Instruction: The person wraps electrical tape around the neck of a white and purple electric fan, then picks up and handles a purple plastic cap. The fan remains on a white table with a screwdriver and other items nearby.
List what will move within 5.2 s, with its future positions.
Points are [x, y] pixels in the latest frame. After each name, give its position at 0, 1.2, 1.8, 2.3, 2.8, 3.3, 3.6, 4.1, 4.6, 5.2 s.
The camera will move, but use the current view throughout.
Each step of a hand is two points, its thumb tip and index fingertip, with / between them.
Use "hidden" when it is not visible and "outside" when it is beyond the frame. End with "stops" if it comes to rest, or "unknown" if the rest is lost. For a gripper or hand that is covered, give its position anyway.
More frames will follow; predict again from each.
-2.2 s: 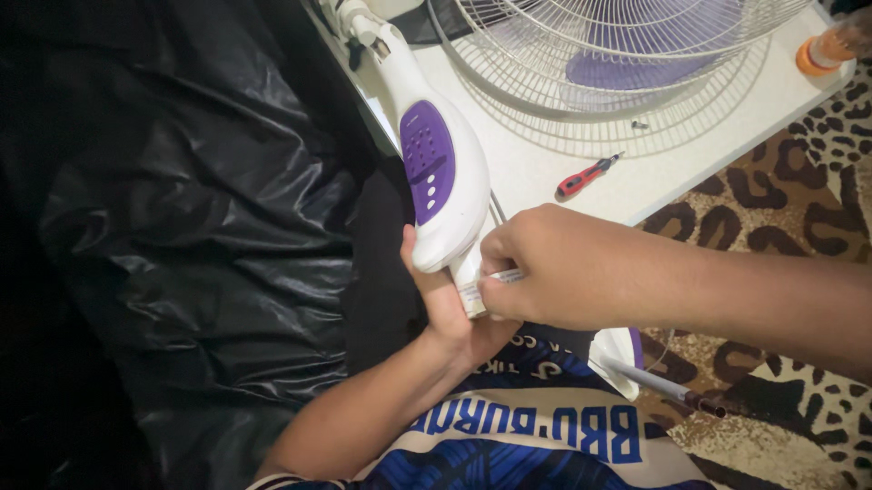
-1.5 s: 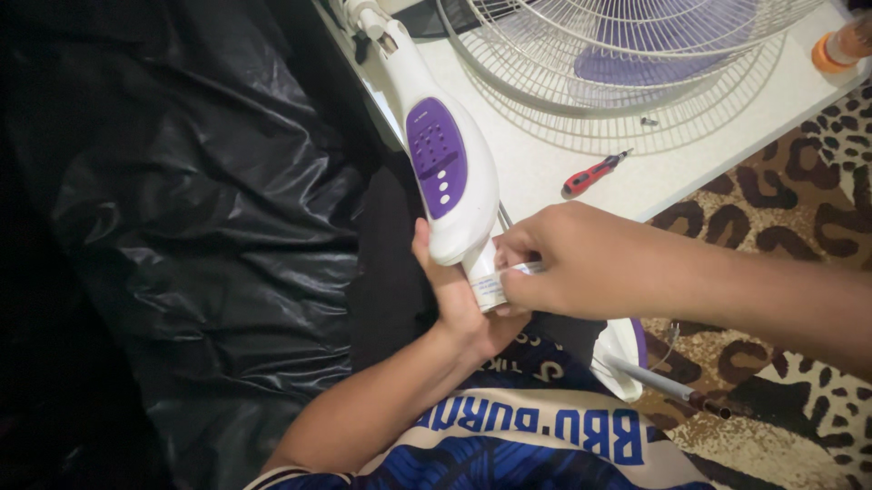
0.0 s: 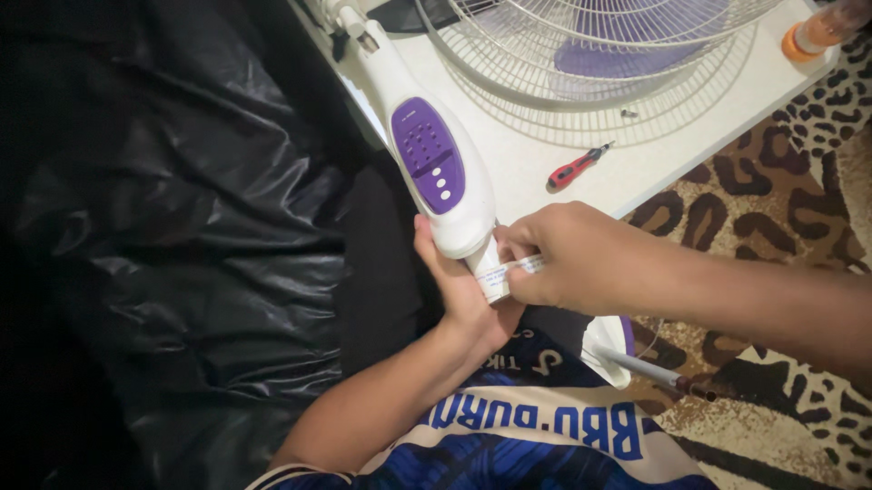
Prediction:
white and purple fan body: [439, 158] [436, 167] [430, 167] [430, 168] [434, 170] [427, 173] [421, 173] [423, 176] [428, 177] [428, 172]
roll of white printed tape: [529, 264] [536, 273] [514, 290] [516, 289] [541, 283] [511, 296] [502, 300] [513, 295] [523, 289] [513, 288]
left hand: [415, 225]/[503, 238] [499, 299]/[495, 266] [476, 299]/[488, 275] [484, 306]/[482, 278] [492, 312]/[481, 270] [487, 312]/[475, 280] [476, 311]/[470, 283] [463, 302]/[467, 279] [487, 323]/[478, 309] [479, 299]/[478, 278]
right hand: [506, 281]/[516, 273] [505, 300]/[543, 303] [500, 300]/[512, 299] [505, 305]/[514, 296] [518, 306]/[526, 293] [509, 306]/[507, 297] [502, 303]/[503, 300] [494, 306]/[498, 315] [500, 305]/[504, 314] [502, 297]/[492, 299]

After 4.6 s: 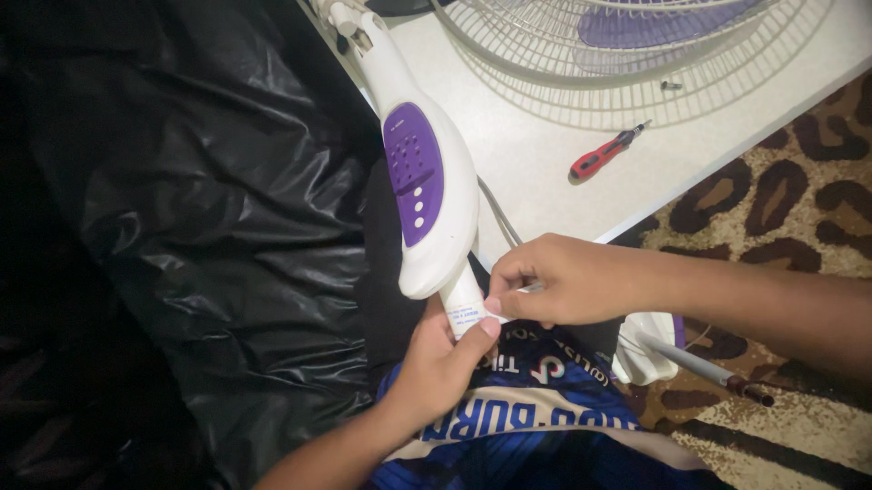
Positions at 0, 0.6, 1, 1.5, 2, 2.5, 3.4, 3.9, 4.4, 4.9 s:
roll of white printed tape: [526, 291] [513, 292] [515, 293] [541, 336] [552, 348] [553, 324] [554, 312] [558, 309] [550, 312] [547, 311]
left hand: [489, 325]/[484, 308] [479, 302]/[481, 277] [478, 311]/[481, 289] [482, 317]/[478, 286] [492, 320]/[489, 294] [450, 324]/[487, 297] [492, 301]/[460, 260] [510, 328]/[477, 277] [509, 331]/[452, 267] [445, 287]/[470, 249]
right hand: [499, 309]/[507, 317] [499, 303]/[491, 302] [494, 307]/[492, 310] [492, 308]/[499, 322] [503, 314]/[517, 327] [528, 317]/[535, 327] [565, 309]/[533, 288] [565, 303]/[535, 287] [557, 308]/[527, 291] [560, 305]/[526, 286]

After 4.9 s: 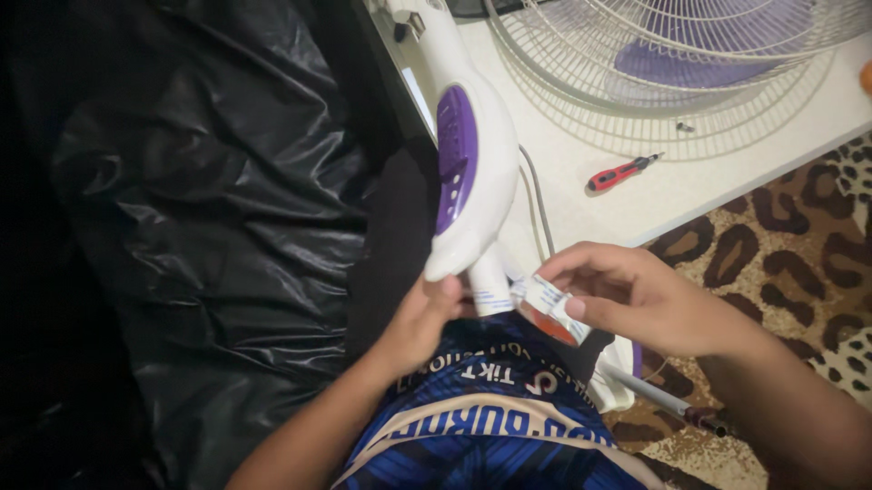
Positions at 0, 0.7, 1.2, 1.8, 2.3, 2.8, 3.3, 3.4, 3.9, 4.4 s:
roll of white printed tape: [552, 309] [585, 327] [568, 343] [570, 351] [582, 341] [571, 308] [533, 321] [515, 312] [512, 332] [604, 291]
left hand: [449, 276]/[472, 247] [493, 313]/[493, 308] [500, 356]/[487, 331] [538, 318]/[533, 311] [566, 320]/[561, 307] [537, 305]/[524, 300] [506, 302]/[499, 303] [506, 306]/[497, 309] [487, 330]/[477, 329] [482, 306]/[484, 306]
right hand: [565, 304]/[532, 284] [628, 341]/[598, 316] [590, 348]/[562, 330] [563, 317]/[543, 298] [581, 306]/[582, 259] [566, 327]/[559, 282] [548, 341]/[550, 293] [535, 346]/[539, 291] [516, 350]/[514, 313] [580, 323]/[568, 285]

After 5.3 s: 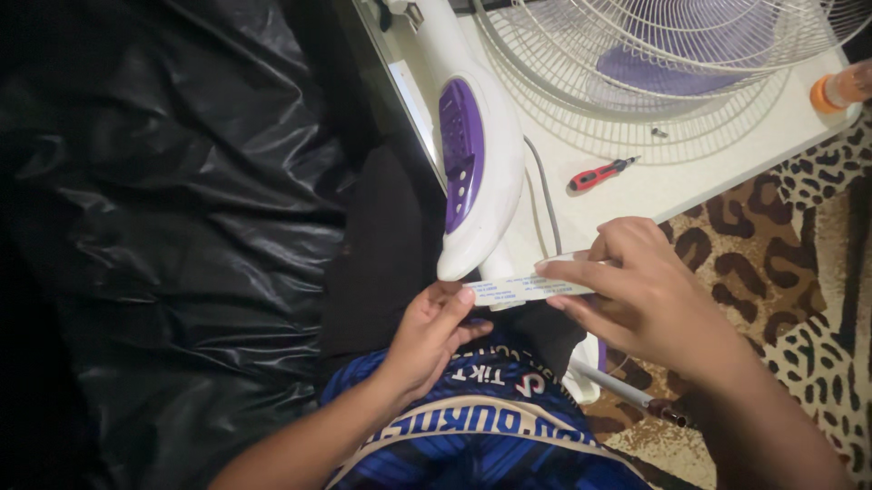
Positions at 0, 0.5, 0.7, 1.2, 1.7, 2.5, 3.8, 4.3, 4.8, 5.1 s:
white and purple fan body: [478, 147] [478, 147] [478, 147] [478, 147] [478, 147] [478, 147] [467, 156] [469, 156] [458, 155] [462, 156]
left hand: [465, 291]/[474, 289] [472, 293]/[487, 294] [474, 293]/[482, 297] [465, 302]/[471, 307] [471, 304]/[472, 304] [468, 301]/[472, 300] [495, 298]/[516, 280] [460, 288]/[503, 271] [457, 283]/[494, 279] [435, 280]/[490, 281]
right hand: [553, 309]/[543, 272] [553, 314]/[541, 276] [556, 308]/[545, 271] [556, 310]/[541, 275] [558, 305]/[536, 269] [566, 305]/[541, 276] [579, 307]/[555, 270] [581, 294]/[561, 261] stops

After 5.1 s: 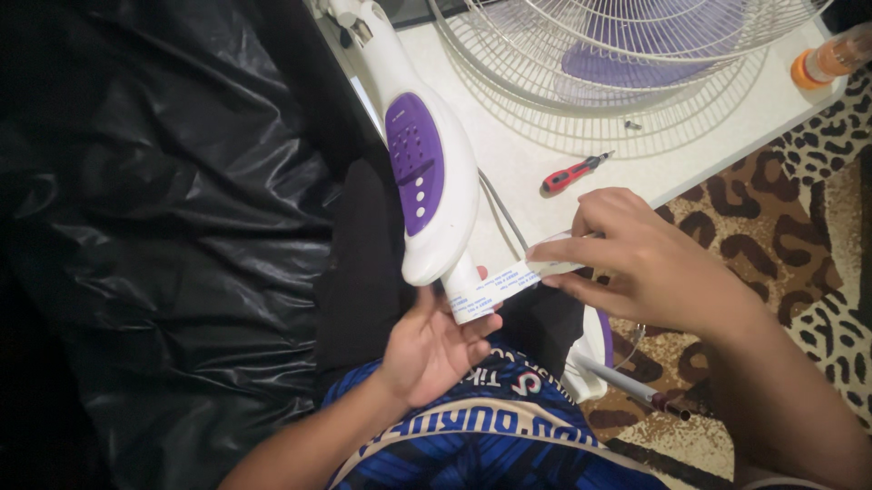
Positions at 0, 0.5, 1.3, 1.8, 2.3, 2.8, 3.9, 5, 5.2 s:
white and purple fan body: [428, 163] [428, 166] [428, 159] [420, 156] [409, 148] [393, 150] [418, 164] stops
roll of white printed tape: [561, 255] [563, 270] [552, 279] [521, 292] [447, 295] [465, 303] [432, 320] [404, 326] [398, 327]
left hand: [421, 286]/[479, 283] [441, 298]/[477, 288] [455, 298]/[470, 277] [421, 285]/[443, 286] [422, 280]/[432, 283] [404, 284]/[410, 276] [415, 295]/[428, 265] [408, 316]/[439, 274] [417, 305]/[448, 269]
right hand: [559, 291]/[534, 255] [552, 306]/[525, 273] [532, 308]/[514, 280] [503, 307]/[490, 274] [438, 279]/[427, 269] [441, 279]/[444, 301] [411, 309]/[404, 318] [453, 294]/[446, 270] [455, 322]/[451, 281]

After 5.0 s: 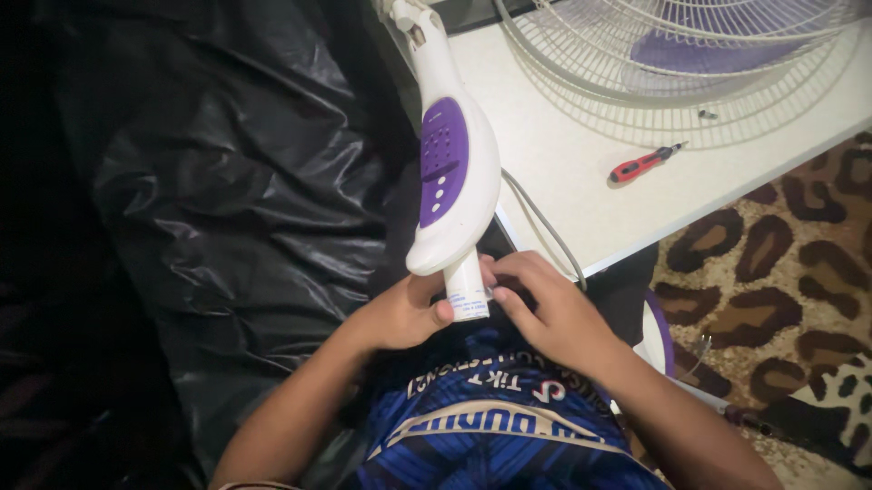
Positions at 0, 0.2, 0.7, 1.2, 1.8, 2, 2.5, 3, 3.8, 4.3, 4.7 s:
white and purple fan body: [455, 161] [460, 158] [466, 159] [473, 159] [475, 153] [478, 157] [476, 156] [478, 157] [467, 161] stops
roll of white printed tape: [448, 325] [442, 325] [438, 331] [434, 337] [423, 331] [416, 325] [439, 291] [488, 286] [496, 275] [441, 295] [448, 312]
left hand: [449, 313]/[485, 276] [460, 303]/[495, 272] [487, 299]/[503, 290] [501, 295]/[513, 300] [501, 280]/[512, 289] [498, 280]/[504, 294] [458, 277]/[485, 287] [482, 324]/[534, 265] [493, 323]/[534, 285] [487, 305]/[487, 295] [487, 320]/[476, 297]
right hand: [500, 297]/[493, 273] [497, 324]/[493, 281] [477, 325]/[486, 288] [498, 322]/[505, 286] [464, 365]/[417, 345] [436, 347]/[391, 325] [478, 305]/[493, 306] [525, 279]/[558, 262] [533, 270]/[545, 227] [488, 304]/[481, 256] [502, 330]/[478, 278]

